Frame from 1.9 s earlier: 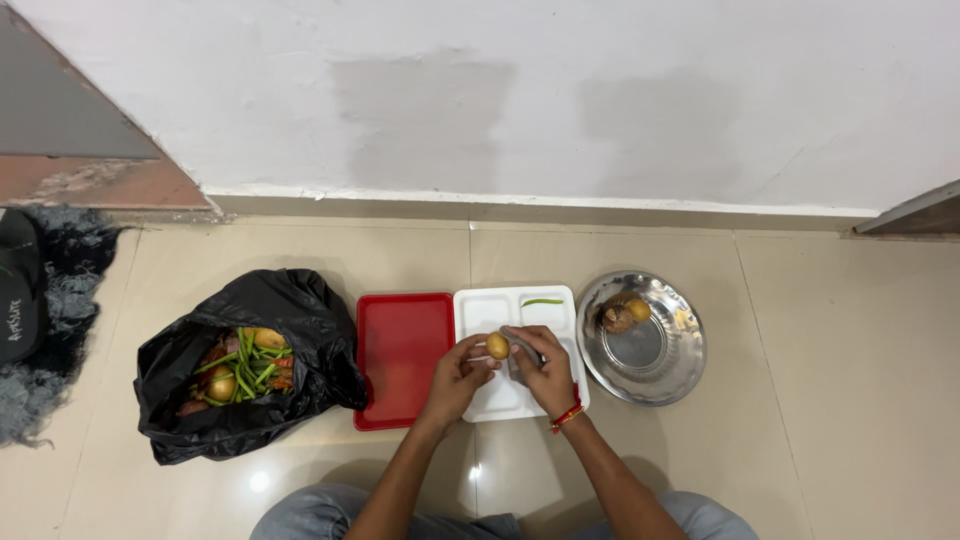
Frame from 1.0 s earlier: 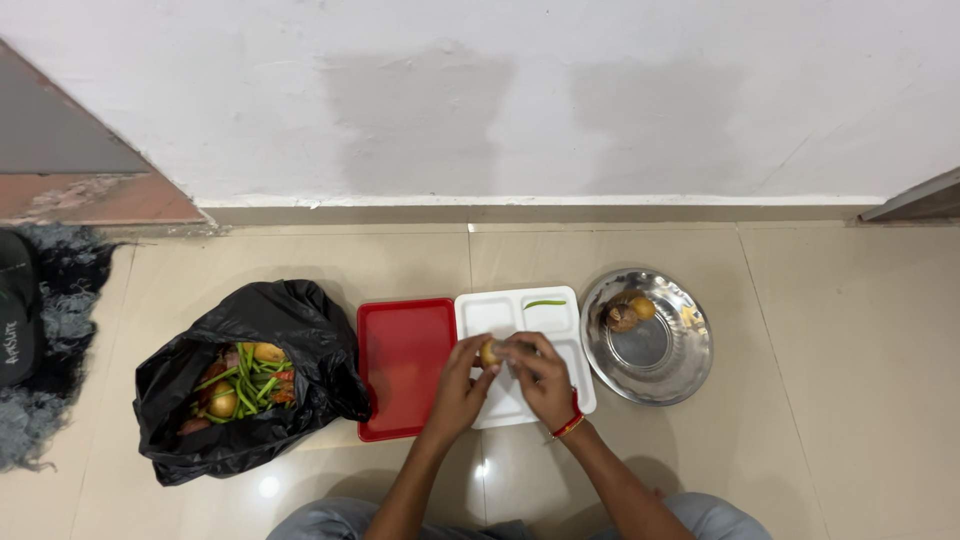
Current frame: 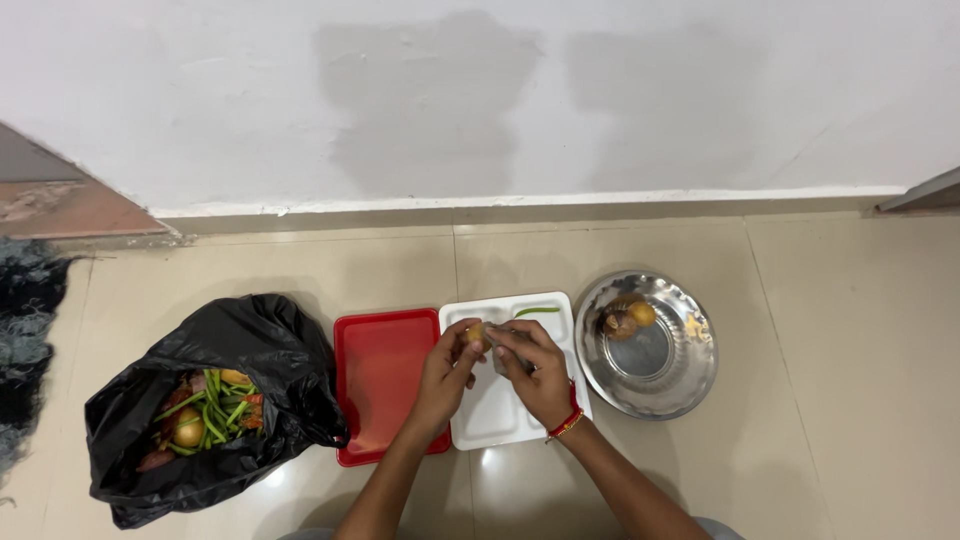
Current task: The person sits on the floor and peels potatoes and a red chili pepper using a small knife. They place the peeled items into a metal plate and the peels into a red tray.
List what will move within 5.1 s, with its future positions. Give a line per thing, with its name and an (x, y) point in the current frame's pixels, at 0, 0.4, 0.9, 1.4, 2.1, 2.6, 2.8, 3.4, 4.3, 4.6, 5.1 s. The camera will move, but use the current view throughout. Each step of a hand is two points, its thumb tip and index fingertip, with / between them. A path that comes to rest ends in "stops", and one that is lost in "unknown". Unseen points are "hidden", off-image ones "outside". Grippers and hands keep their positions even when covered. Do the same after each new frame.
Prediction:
left hand: (479, 344)/(482, 324) (487, 351)/(483, 321) (484, 353)/(482, 322) (487, 357)/(484, 326) (485, 352)/(482, 324) (485, 351)/(483, 323) (492, 356)/(488, 330) (489, 352)/(490, 326) (465, 336)/(486, 347) (462, 338)/(488, 359) (468, 339)/(486, 328)
right hand: (501, 349)/(493, 329) (503, 344)/(493, 325) (501, 354)/(489, 341) (505, 347)/(496, 331) (505, 347)/(490, 336) (500, 353)/(486, 341) (508, 346)/(496, 330) (508, 345)/(496, 329) (494, 362)/(478, 348) (493, 358)/(478, 345) (501, 353)/(483, 340)

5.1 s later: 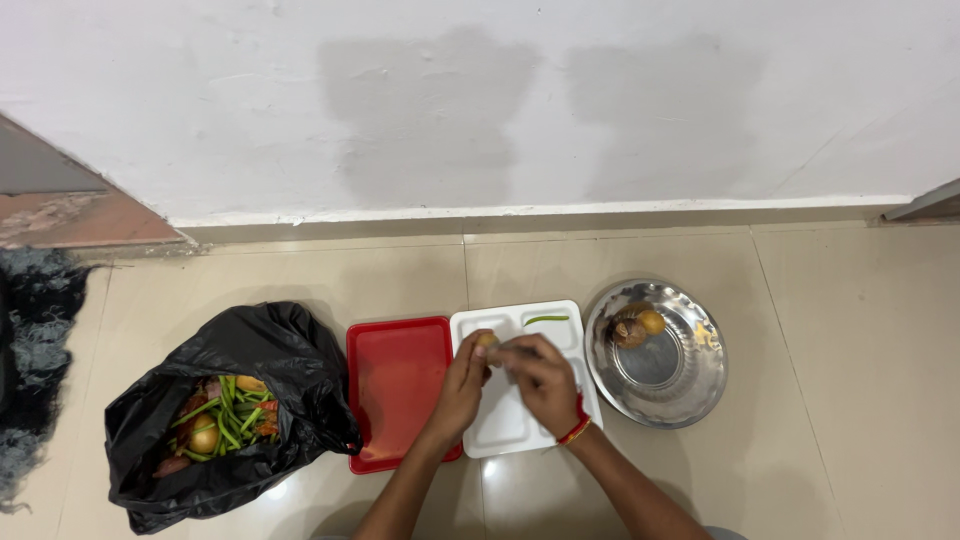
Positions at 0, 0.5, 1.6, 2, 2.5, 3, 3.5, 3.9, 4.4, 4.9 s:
small yellow potato: (486, 343) (490, 350) (501, 354) (488, 348) (481, 343) (489, 358) (488, 361) (485, 351) (628, 357) (681, 341)
small grey cloth: (507, 359) (511, 356) (525, 358) (513, 357) (532, 348) (511, 365) (511, 365) (502, 386) (781, 318) (784, 309)
left hand: (480, 346)/(497, 335) (480, 347)/(500, 340) (503, 367)/(502, 331) (495, 364)/(492, 330) (475, 343)/(486, 324) (476, 343)/(496, 369) (479, 347)/(504, 359) (478, 345)/(495, 349) (637, 374)/(632, 347) (681, 351)/(684, 323)
right hand: (512, 360)/(495, 347) (511, 360)/(499, 346) (522, 349)/(512, 335) (515, 357)/(503, 345) (533, 341)/(525, 323) (508, 360)/(495, 345) (508, 369)/(494, 355) (496, 381)/(492, 361) (783, 309)/(796, 281) (779, 305)/(802, 274)

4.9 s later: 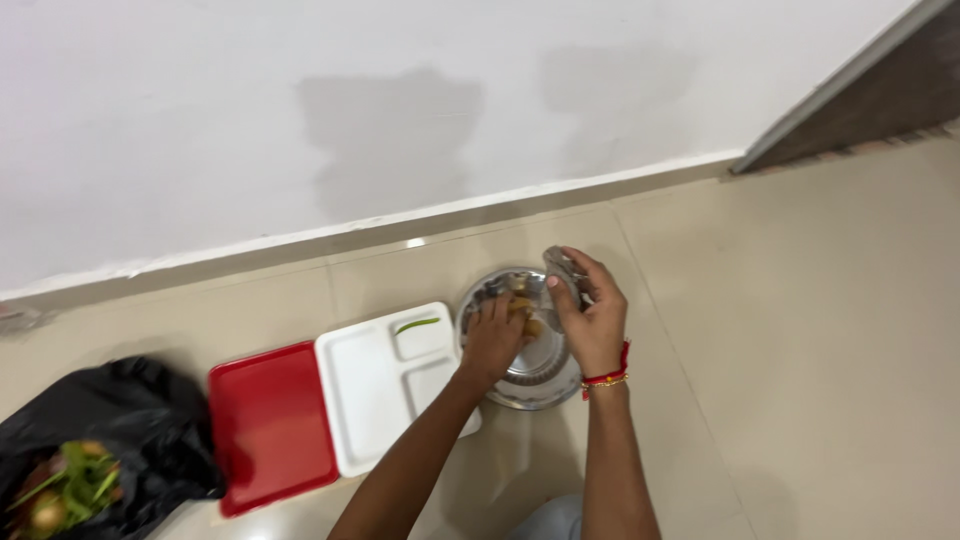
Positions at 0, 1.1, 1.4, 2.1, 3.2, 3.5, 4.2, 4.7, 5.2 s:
small yellow potato: (530, 327) (501, 361) stops
small grey cloth: (558, 280) (330, 416) (335, 414) (335, 409) (350, 404) (368, 396) (309, 410) (312, 394) (309, 402)
thin red carrot: hidden hidden hidden outside (340, 385) (336, 381) (313, 387) (302, 397) (314, 380)
left hand: (525, 337)/(523, 310) (63, 492)/(73, 488) (82, 469)/(75, 476) outside (307, 401)/(312, 376) (314, 413)/(330, 411) (303, 403)/(321, 415) (294, 400)/(300, 422) (294, 399)/(307, 422)
right hand: (552, 278)/(566, 246) (320, 410)/(317, 388) (323, 409)/(321, 388) (328, 399)/(324, 377) (338, 391)/(334, 377) (359, 370)/(360, 363) (312, 416)/(290, 394) (317, 404)/(296, 390) (316, 408)/(295, 396)

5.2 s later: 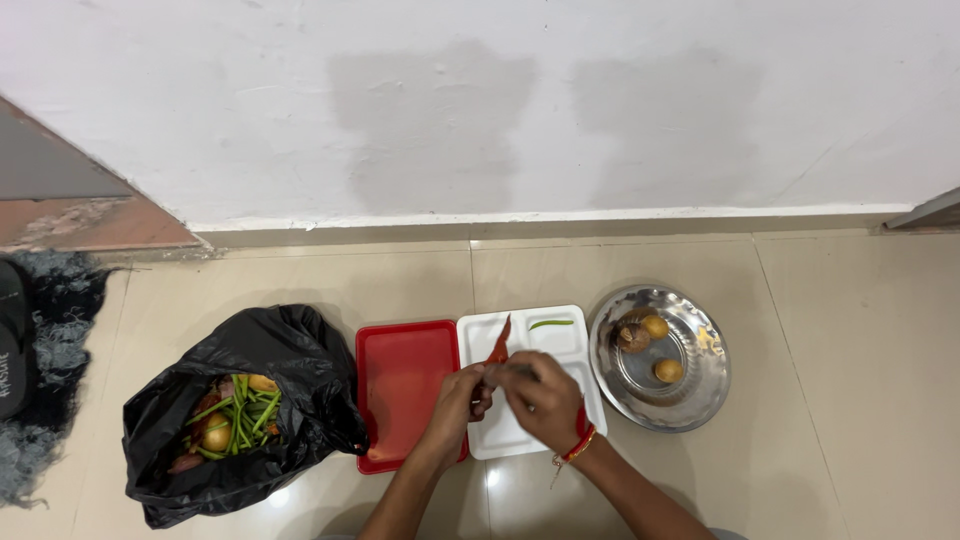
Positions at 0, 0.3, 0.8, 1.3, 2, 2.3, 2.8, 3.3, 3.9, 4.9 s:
small grey cloth: (506, 375) (504, 374) (515, 372) (513, 371) (514, 366) (518, 367) (513, 367) (527, 352) (510, 375) (536, 347)
thin red carrot: (498, 353) (494, 350) (488, 359) (499, 352) (492, 366) (493, 371) (496, 365) (496, 377) (492, 376) (508, 367)
left hand: (478, 366)/(488, 392) (482, 374)/(507, 370) (488, 378)/(502, 366) (486, 381)/(510, 362) (490, 376)/(509, 374) (488, 379)/(511, 369) (486, 387)/(507, 348) (484, 393)/(507, 352) (485, 388)/(511, 348) (507, 389)/(506, 353)
right hand: (509, 382)/(496, 366) (511, 379)/(497, 361) (511, 383)/(499, 362) (514, 374)/(504, 355) (510, 371)/(502, 350) (513, 369)/(505, 347) (511, 375)/(502, 350) (523, 359)/(518, 336) (512, 377)/(503, 357) (535, 352)/(530, 334)

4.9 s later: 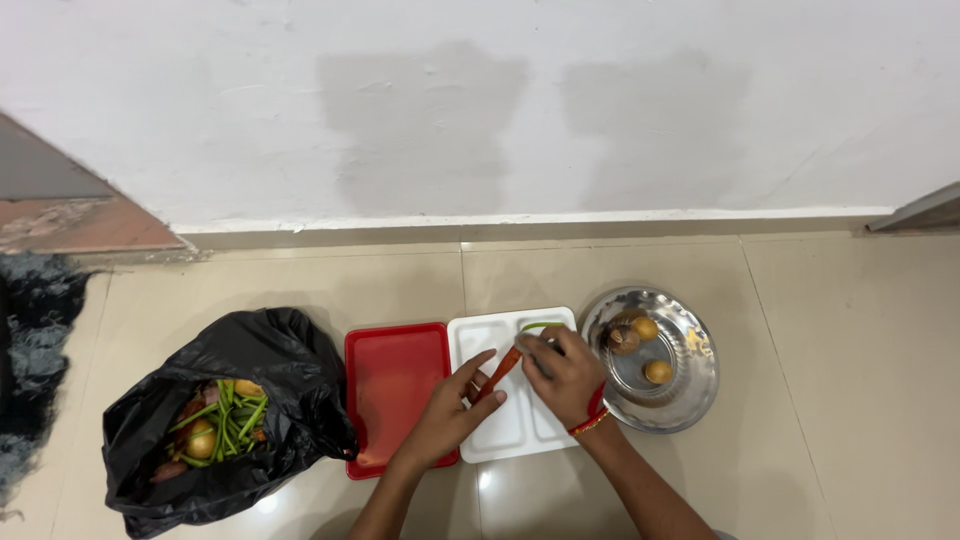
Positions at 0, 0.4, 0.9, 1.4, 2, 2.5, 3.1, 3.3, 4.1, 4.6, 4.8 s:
small grey cloth: (530, 351) (520, 357) (502, 362) (500, 375) (505, 360) (494, 372) (506, 370) (555, 358) (493, 363) (506, 356) (489, 375)
thin red carrot: (501, 370) (488, 361) (492, 351) (500, 354) (483, 362) (494, 355) (507, 349) (531, 371) (489, 356) stops
left hand: (500, 393)/(499, 356) (476, 369)/(485, 380) (478, 383)/(500, 366) (480, 373)/(502, 373) (474, 381)/(492, 368) (476, 376)/(500, 362) (491, 374)/(515, 359) (526, 384)/(548, 364) (475, 371)/(498, 358) (476, 382)/(496, 356) (477, 384)/(497, 361)
right hand: (528, 356)/(524, 338) (518, 369)/(509, 348) (504, 371)/(491, 353) (505, 384)/(493, 366) (510, 376)/(500, 358) (502, 381)/(491, 364) (516, 378)/(503, 358) (559, 368)/(549, 346) (500, 374)/(490, 352) (504, 368)/(496, 348) (498, 381)/(489, 363)

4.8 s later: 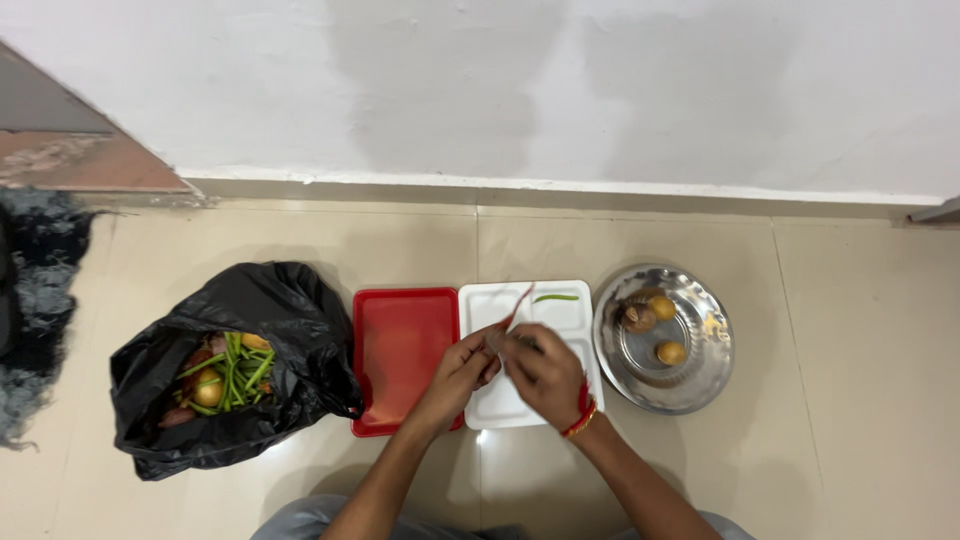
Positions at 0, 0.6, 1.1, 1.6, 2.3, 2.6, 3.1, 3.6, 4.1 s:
small grey cloth: (502, 343) (524, 330) (504, 346) (525, 334) (522, 335) (532, 328) (506, 343) (518, 348) (531, 330)
thin red carrot: (499, 328) (494, 343) (499, 335) (497, 343) (494, 347) (498, 346) (488, 345) (499, 351) (508, 350)
right hand: (511, 350)/(503, 331) (519, 344)/(511, 318) (509, 353)/(501, 336) (521, 343)/(516, 319) (521, 343)/(516, 319) (530, 332)/(528, 306) (510, 352)/(502, 331) (514, 351)/(514, 332) (527, 335)/(529, 313)

